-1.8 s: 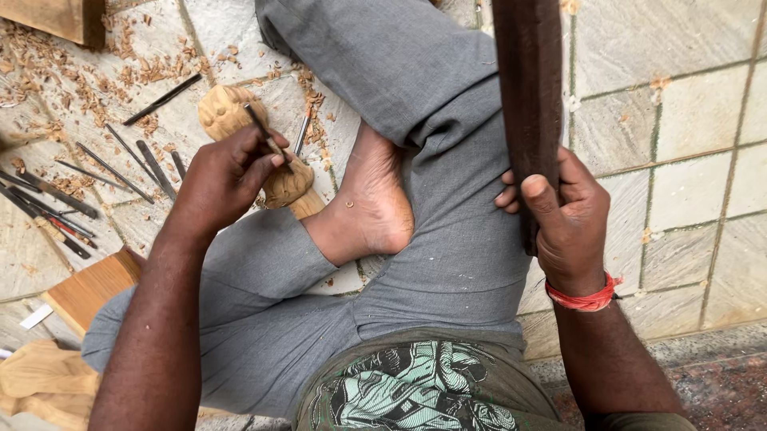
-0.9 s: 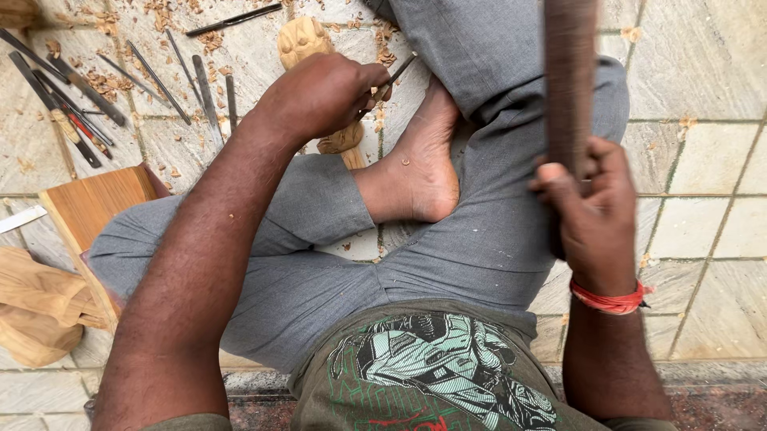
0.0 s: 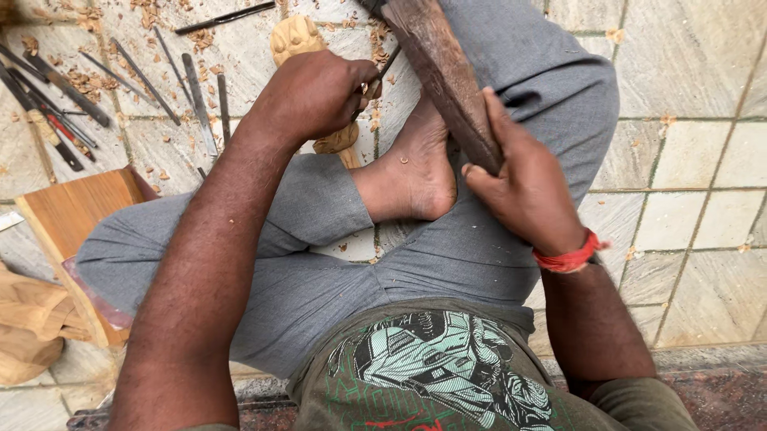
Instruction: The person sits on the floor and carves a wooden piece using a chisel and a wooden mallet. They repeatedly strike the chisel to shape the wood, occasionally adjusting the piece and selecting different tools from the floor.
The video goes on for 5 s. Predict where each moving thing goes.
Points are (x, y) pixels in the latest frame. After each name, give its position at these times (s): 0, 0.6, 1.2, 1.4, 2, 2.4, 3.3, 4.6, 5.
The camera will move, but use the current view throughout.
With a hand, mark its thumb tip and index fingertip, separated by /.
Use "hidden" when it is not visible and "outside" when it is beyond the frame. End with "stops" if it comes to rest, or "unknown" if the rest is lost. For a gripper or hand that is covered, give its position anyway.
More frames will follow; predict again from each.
dark wooden mallet: (453, 86) (431, 81) (426, 78) (450, 60) (410, 70) (401, 79) (394, 106) (633, 163) (635, 162)
thin metal chisel: (380, 75) (371, 82) (364, 80) (363, 75) (354, 85) (345, 93) hidden (231, 81) (240, 105)
carved wooden paw-shaped leg: (324, 102) (324, 102) (324, 102) (324, 102) (324, 102) (324, 102) (324, 102) (289, 46) (291, 63)
left hand: (359, 92)/(369, 83) (360, 98)/(362, 87) (354, 101)/(355, 86) (354, 104)/(354, 90) (348, 106)/(347, 90) (344, 111)/(343, 95) (336, 121)/(331, 112) (254, 32)/(253, 27) (269, 48)/(260, 51)
right hand: (469, 174)/(494, 89) (453, 160)/(480, 75) (451, 153)/(474, 66) (456, 136)/(494, 51) (451, 144)/(473, 64) (446, 159)/(457, 75) (448, 173)/(442, 96) (601, 193)/(651, 184) (599, 191)/(651, 185)

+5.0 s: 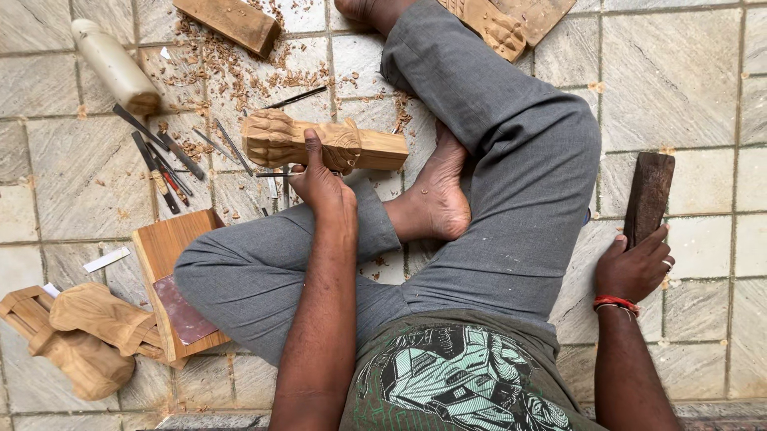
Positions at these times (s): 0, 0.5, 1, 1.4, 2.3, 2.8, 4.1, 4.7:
dark wooden mallet: (647, 210) (644, 208) (646, 207) (648, 208) (649, 206) (659, 204) (608, 142) (520, 127)
thin metal chisel: (288, 175) (288, 176) (283, 174) (304, 167) (351, 152) (302, 133) (317, 140) (361, 141)
carved wooden paw-shaped leg: (324, 144) (323, 149) (320, 150) (321, 154) (374, 145) (357, 164) stops
left hand: (308, 135)/(304, 139) (300, 146)/(299, 140) (300, 147)/(296, 138) (297, 152)/(304, 154) (360, 181)/(336, 163) (312, 140)/(324, 149) (329, 147)/(322, 132) (367, 145)/(356, 132)
right hand: (619, 240)/(669, 230) (616, 239)/(666, 230) (619, 239)/(667, 230) (621, 239)/(671, 228) (623, 235)/(672, 227) (627, 240)/(681, 227) (567, 214)/(633, 174) (502, 199)/(533, 148)

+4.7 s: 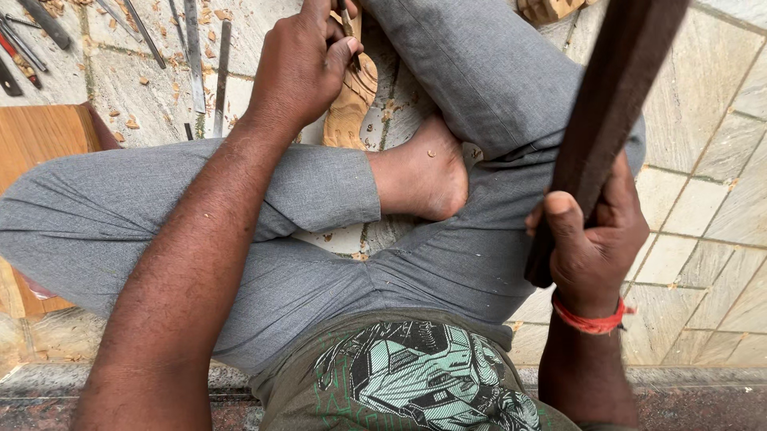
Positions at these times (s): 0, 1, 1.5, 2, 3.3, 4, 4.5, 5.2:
dark wooden mallet: (605, 114) (484, 31) (498, 44) (486, 65) (531, 87) (516, 79) (421, 40) (476, 39)
thin metal chisel: (349, 30) (362, 40) (367, 49) (369, 53) (340, 41) (350, 44) (352, 41) (366, 51)
left hand: (354, 40)/(346, 13) (360, 47)/(343, 45) (366, 55)/(354, 48) (365, 61)/(361, 42) (347, 52)/(337, 33) (354, 58)/(342, 35) (357, 60)/(339, 27) (365, 66)/(351, 40)
right hand: (553, 193)/(594, 141) (465, 58)/(480, 23) (473, 73)/(500, 47) (469, 111)/(501, 23) (498, 143)/(561, 70) (490, 144)/(544, 74) (437, 92)/(455, 13) (461, 71)/(476, 32)

